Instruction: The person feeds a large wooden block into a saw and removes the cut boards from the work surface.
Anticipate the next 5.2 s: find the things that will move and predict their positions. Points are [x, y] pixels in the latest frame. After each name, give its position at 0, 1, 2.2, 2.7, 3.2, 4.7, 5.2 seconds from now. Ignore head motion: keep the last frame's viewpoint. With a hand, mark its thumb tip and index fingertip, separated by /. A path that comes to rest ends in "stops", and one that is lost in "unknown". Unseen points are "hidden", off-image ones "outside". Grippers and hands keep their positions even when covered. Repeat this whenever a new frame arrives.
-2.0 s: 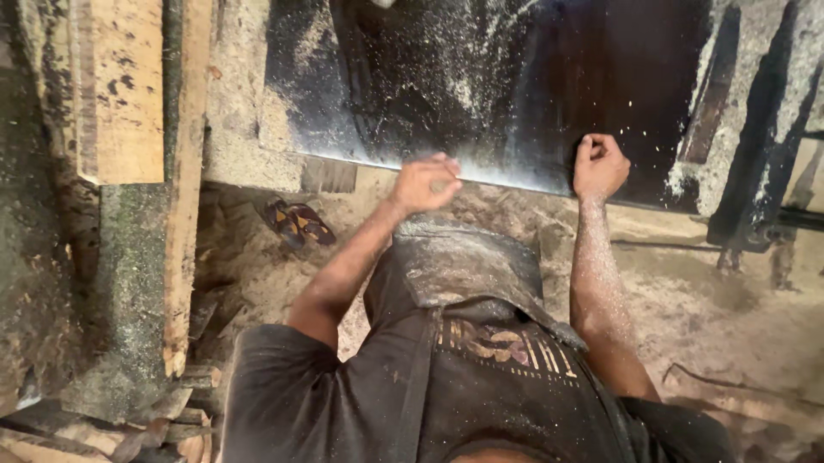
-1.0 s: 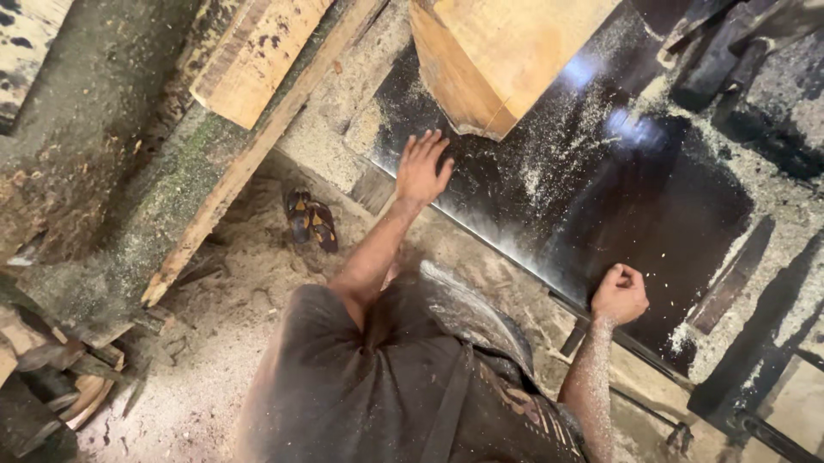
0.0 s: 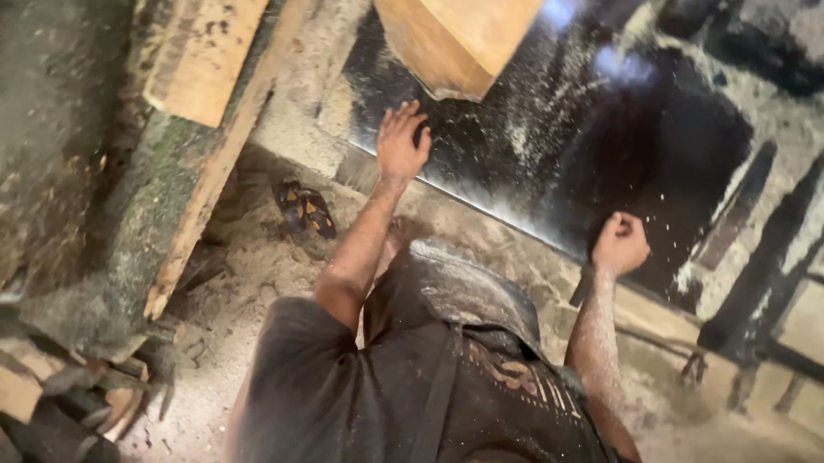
flat metal ruler: hidden hidden [450, 2] [464, 35] [478, 66] hidden hidden
left hand: [425, 130]/[424, 116] [420, 130]/[423, 122] [423, 125]/[425, 119] [423, 23]/[420, 27] [403, 40]/[407, 51] unknown
right hand: [617, 214]/[619, 216] [503, 108]/[533, 74] [557, 199]/[563, 189] [542, 202]/[547, 191] [601, 110]/[596, 99] [551, 133]/[548, 138] [556, 133]/[561, 159]

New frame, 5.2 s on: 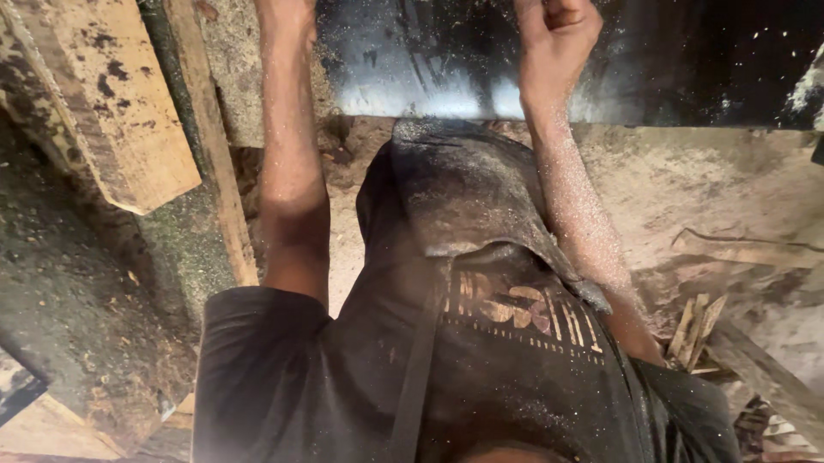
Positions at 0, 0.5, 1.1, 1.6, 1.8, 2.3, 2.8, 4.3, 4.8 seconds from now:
right hand: outside/[542, 26] outside [577, 21]/outside [603, 27]/[607, 19] [606, 23]/[612, 14] [605, 32]/[603, 24] [568, 44]/[570, 28] [554, 78]/[557, 73] [573, 46]/[572, 39]

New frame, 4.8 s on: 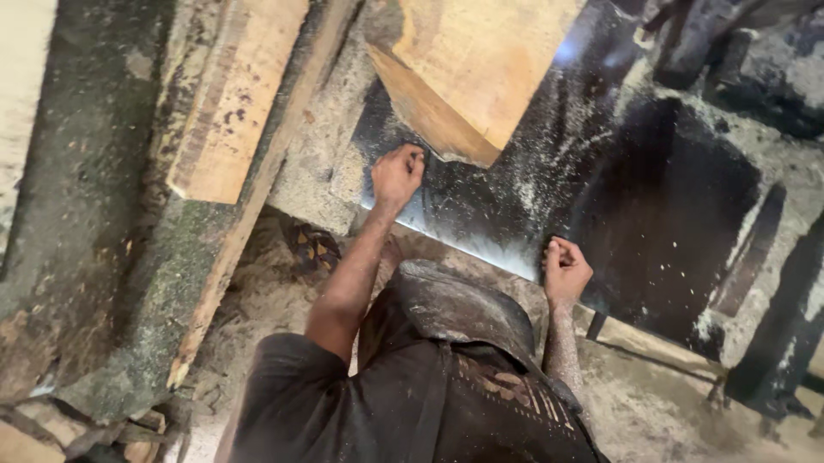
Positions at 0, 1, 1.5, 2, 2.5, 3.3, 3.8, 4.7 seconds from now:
right hand: [554, 242]/[553, 238] [556, 234]/[555, 232] [555, 236]/[554, 236] [553, 240]/[554, 240] [547, 235]/[545, 232] [528, 211]/[528, 211] [529, 212]/[527, 213] [531, 194]/[532, 193]

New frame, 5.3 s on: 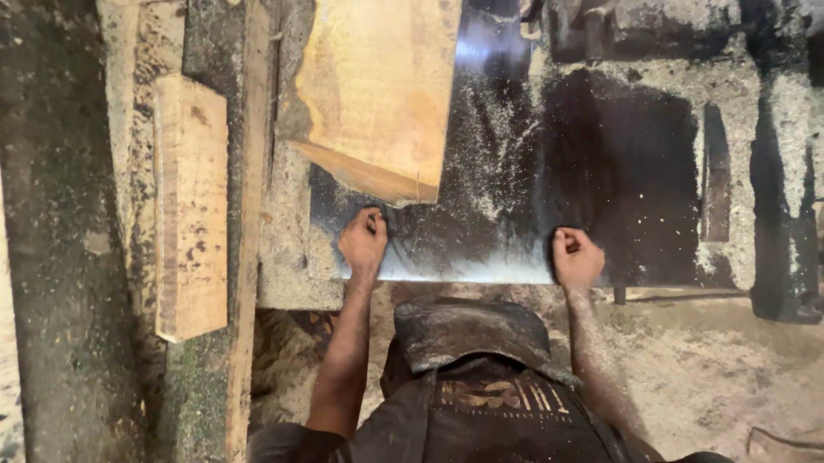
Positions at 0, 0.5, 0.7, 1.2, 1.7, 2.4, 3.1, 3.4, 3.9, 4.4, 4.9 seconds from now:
left hand: [379, 216]/[377, 211] [381, 220]/[380, 215] [381, 220]/[379, 217] [378, 218]/[376, 213] [309, 220]/[283, 209] [305, 208]/[293, 201] [305, 203]/[283, 194] [305, 193]/[285, 185] stops
right hand: [561, 233]/[564, 231] [562, 233]/[565, 233] [558, 229]/[561, 229] [553, 245]/[556, 239] [578, 266]/[589, 255] [578, 229]/[584, 224] [577, 232]/[581, 230] [582, 226]/[585, 225] stops

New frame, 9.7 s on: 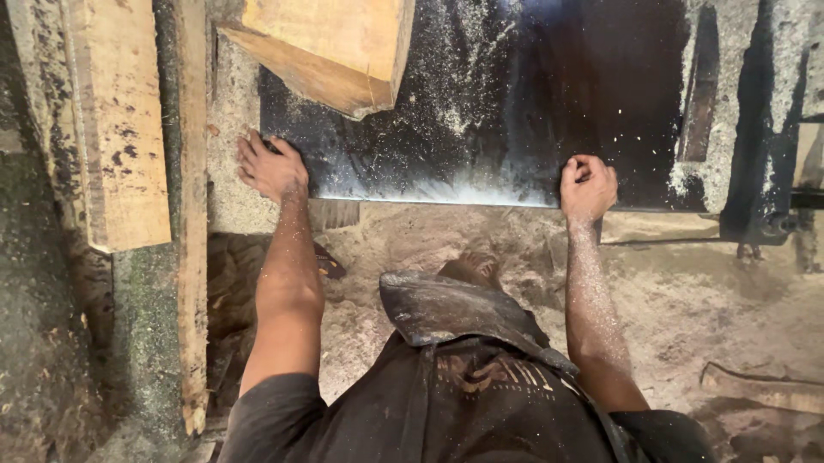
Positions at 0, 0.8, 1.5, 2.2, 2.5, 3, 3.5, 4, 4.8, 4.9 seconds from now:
right hand: [571, 160]/[574, 159] [578, 152]/[582, 151] [573, 160]/[578, 156] [573, 157]/[577, 153] [575, 156]/[579, 151] [576, 156]/[579, 153] [585, 146]/[588, 144] stops

